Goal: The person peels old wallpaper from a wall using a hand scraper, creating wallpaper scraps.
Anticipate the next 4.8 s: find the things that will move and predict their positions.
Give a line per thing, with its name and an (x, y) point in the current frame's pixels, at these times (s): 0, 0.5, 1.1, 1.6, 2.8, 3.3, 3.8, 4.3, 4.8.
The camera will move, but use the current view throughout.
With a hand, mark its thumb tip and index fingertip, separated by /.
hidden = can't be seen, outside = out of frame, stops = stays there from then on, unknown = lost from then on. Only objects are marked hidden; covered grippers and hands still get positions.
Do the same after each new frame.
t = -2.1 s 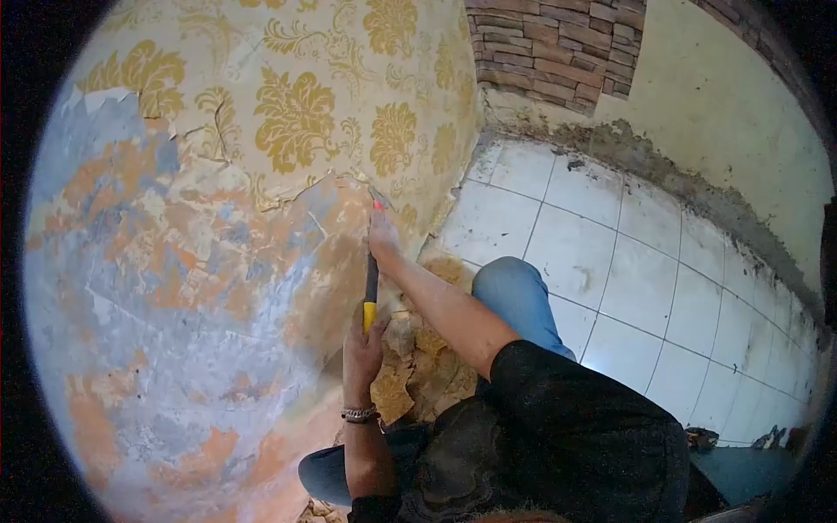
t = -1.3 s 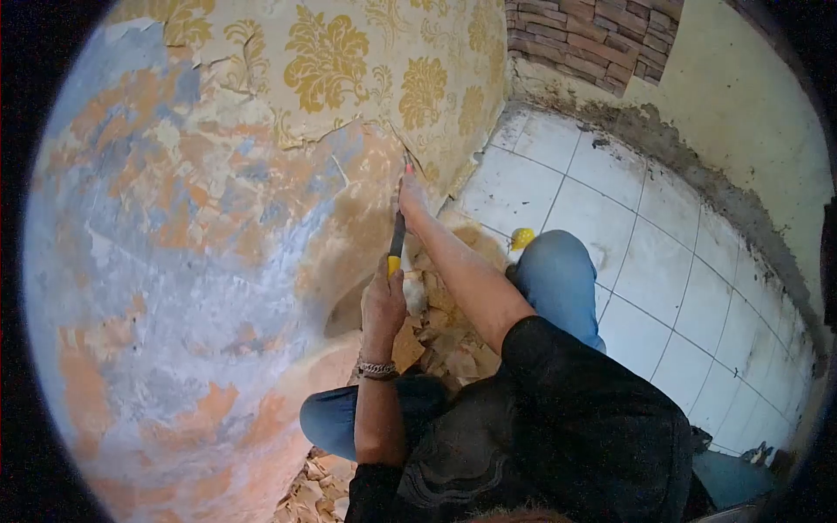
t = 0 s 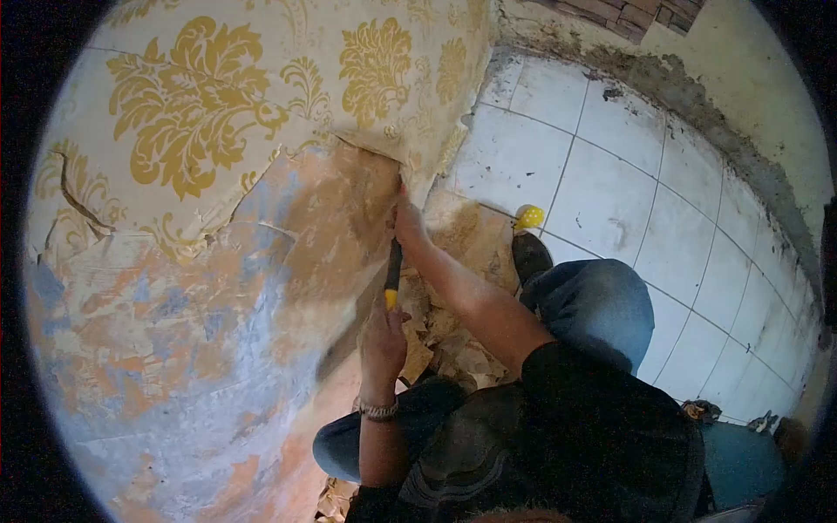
long scraper with red, black and yellow handle: (395, 259) (402, 260) (415, 245) (432, 220) (443, 236) (421, 237) (428, 251) (435, 279) (432, 266)
narrow yellow wallpaper scrap: hidden hidden (428, 154) (428, 154) (430, 159) (472, 133) (545, 97) (524, 109) (524, 109)
wide yellow wallpaper scrap: hidden hidden hidden hidden hidden hidden (451, 138) (454, 150) (563, 110)
left hand: (396, 303)/(385, 289) (406, 303)/(397, 294) (418, 282)/(406, 273) (432, 244)/(424, 242) (429, 281)/(422, 272) (413, 293)/(409, 290) (413, 307)/(408, 300) (413, 326)/(408, 318) (412, 313)/(409, 305)
right hand: (401, 189)/(393, 204) (403, 192)/(402, 211) (422, 183)/(413, 202) (436, 176)/(428, 188) (437, 173)/(451, 151) (498, 153)/(503, 157) (543, 114)/(547, 115) (457, 137)/(462, 127) (593, 131)/(597, 132)

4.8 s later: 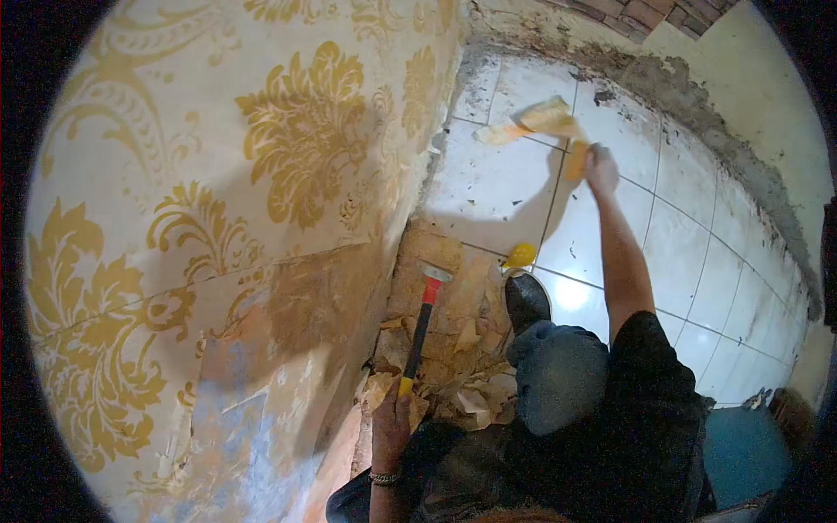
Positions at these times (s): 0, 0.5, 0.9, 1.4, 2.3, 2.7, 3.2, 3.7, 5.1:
long scraper with red, black and yellow handle: (420, 337) (417, 336) (413, 338) (409, 343) (418, 393) (408, 407) outside (335, 395) (331, 295)
small yellow polka-dot object: (521, 255) (521, 255) (521, 255) (521, 266) outside hidden hidden hidden hidden
narrow yellow wallpaper scrap: (504, 132) (493, 148) hidden hidden hidden hidden hidden hidden hidden
wide yellow wallpaper scrap: (555, 124) (514, 112) (488, 239) (488, 239) (488, 239) hidden hidden hidden hidden
left hand: (406, 396)/(401, 382) (407, 398)/(398, 384) (402, 403)/(395, 388) (402, 409)/(396, 393) (417, 432)/(406, 415) (408, 461)/(399, 440) (449, 522)/(422, 506) (278, 515)/(251, 467) (212, 498)/(209, 470)
right hand: (589, 148)/(592, 147) (504, 181)/(500, 150) (459, 327)/(447, 320) (522, 270)/(513, 247) (368, 485)/(332, 432) outside/(347, 521) outside/(460, 517) (353, 420)/(344, 397) (319, 321)/(339, 283)

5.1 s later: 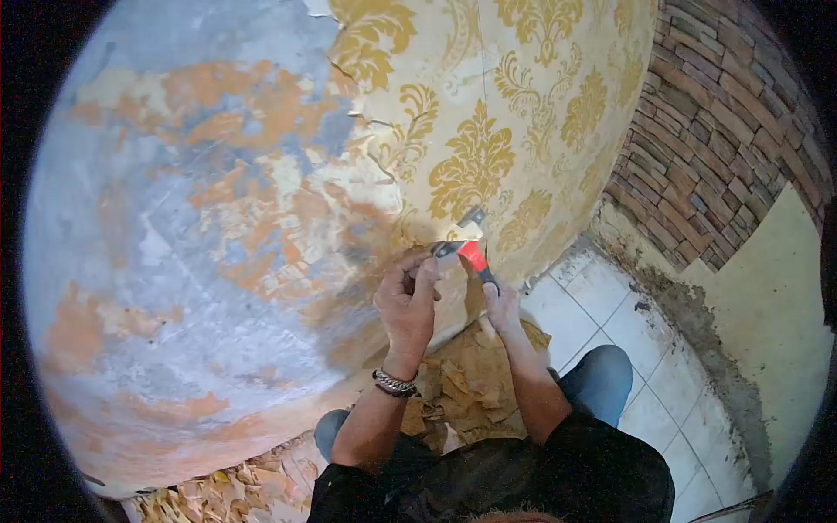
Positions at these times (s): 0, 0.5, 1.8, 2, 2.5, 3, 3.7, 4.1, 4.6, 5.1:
long scraper with red, black and yellow handle: (487, 278) (477, 278) (462, 271) (460, 282) (473, 261) (477, 227) (483, 165) (475, 120) (493, 79) (493, 41)
long gold damask wallpaper strip: (460, 231) (447, 238) (432, 232) (427, 240) (441, 223) (441, 223) (409, 209) (409, 198) (395, 197) (425, 281)
left hand: (428, 261)/(427, 258) (416, 272)/(411, 268) (388, 265)/(386, 265) (386, 267)/(383, 265) (423, 247)/(419, 263) (419, 253)/(419, 275) (388, 283)/(389, 306) (389, 290)/(384, 310) (377, 288)/(378, 291) (397, 295)/(391, 302)
right hand: (481, 280)/(485, 282) (473, 285)/(476, 287) (454, 279)/(460, 283) (452, 282)/(457, 286) (462, 258)/(465, 250) (469, 249)/(471, 236) (471, 171)/(480, 177) (471, 140)/(490, 148) (478, 85)/(494, 92) (489, 53)/(509, 59)

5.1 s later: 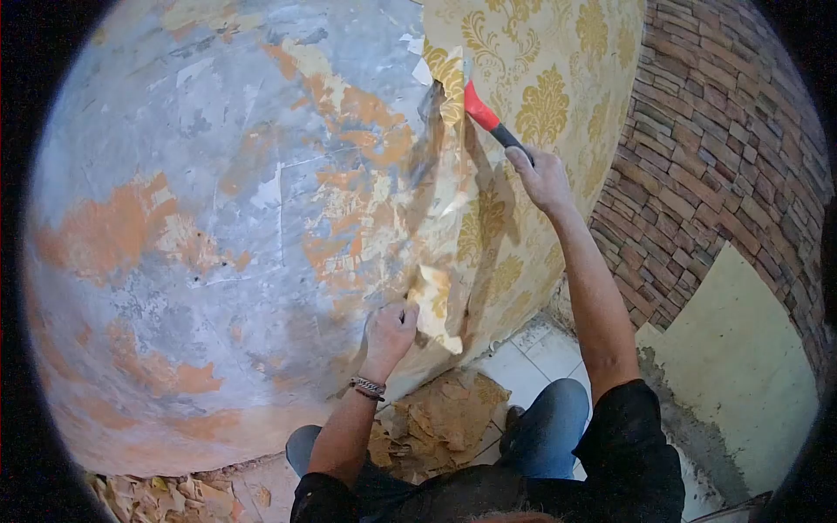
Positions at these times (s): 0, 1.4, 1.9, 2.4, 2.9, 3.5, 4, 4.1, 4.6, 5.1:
long scraper with red, black and yellow handle: (511, 143) (439, 192) (457, 129) (501, 193) (553, 181) (497, 75) (447, 67) (444, 142) (431, 279) (419, 278)
torn gold damask wallpaper piece: hidden (519, 61) (519, 61) (519, 61) (520, 106) (463, 64) (228, 201) (208, 395) hidden hidden
left hand: (414, 304)/(404, 313) (459, 315)/(458, 323) (470, 270)/(469, 286) (475, 139)/(438, 120) (485, 80)/(487, 93) (434, 76)/(439, 90) (216, 261)/(223, 283) (200, 388)/(209, 399) (248, 480)/(226, 472) (356, 89)/(353, 17)
right hand: (510, 150)/(516, 155) (438, 203)/(459, 153) (452, 149)/(472, 106) (502, 207)/(506, 176) (556, 185)/(549, 193) (497, 78)/(497, 83) (445, 83)/(442, 82) (442, 146)/(440, 140) (426, 285)/(418, 294) (417, 282)/(409, 291)

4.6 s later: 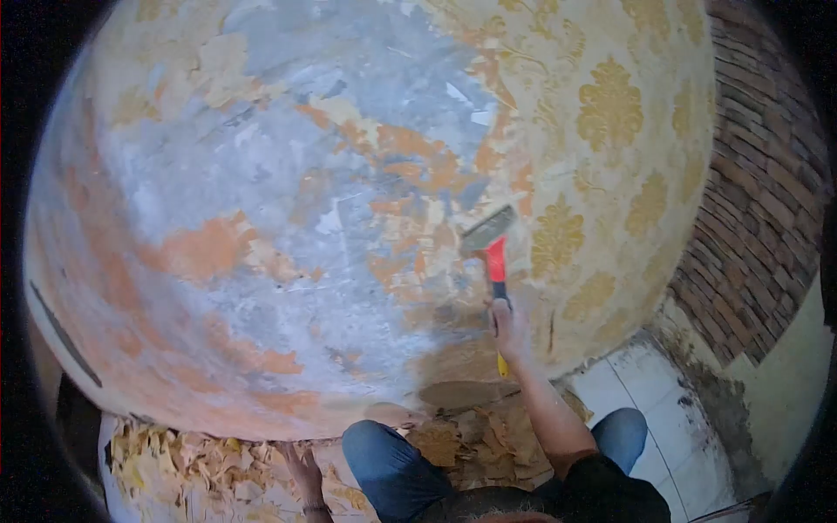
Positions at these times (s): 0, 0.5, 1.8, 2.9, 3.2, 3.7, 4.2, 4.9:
left hand: (308, 451)/(290, 440) (382, 129)/(357, 66) (126, 201)/(139, 197) (377, 320)/(363, 282) (243, 300)/(201, 287) (232, 360)/(219, 371) (249, 344)/(216, 347) (367, 344)/(321, 350)

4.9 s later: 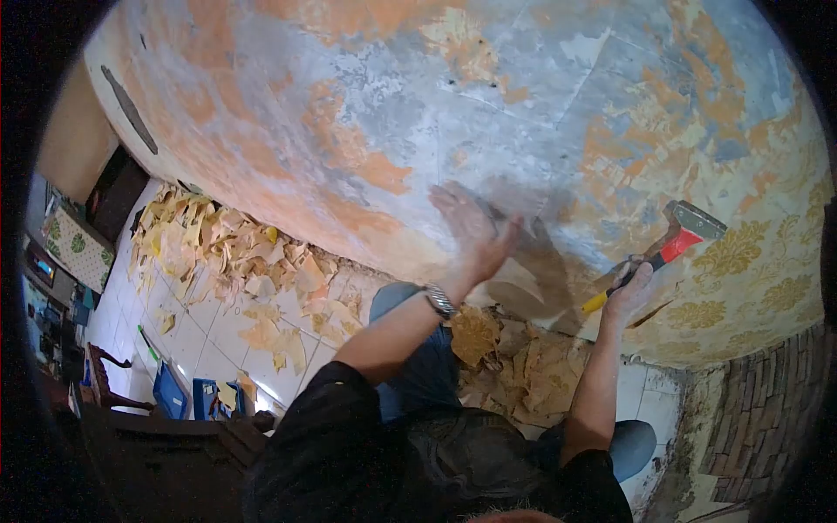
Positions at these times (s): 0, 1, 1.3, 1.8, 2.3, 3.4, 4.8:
long scraper with red, black and yellow handle: (645, 268) (607, 286) (555, 289) (473, 276) (464, 280) (435, 265) (435, 256)
left hand: (505, 208)/(442, 184) (441, 201)/(404, 204) (449, 218)/(406, 217) (443, 254)/(463, 250) (421, 241)/(444, 240) (391, 227)/(416, 228) (388, 203)/(415, 207)
right hand: (651, 265)/(634, 259) (606, 282)/(603, 277) (550, 287)/(558, 284) (472, 284)/(482, 265) (500, 329)/(508, 319) (473, 315)/(479, 317) (470, 317)/(476, 321)

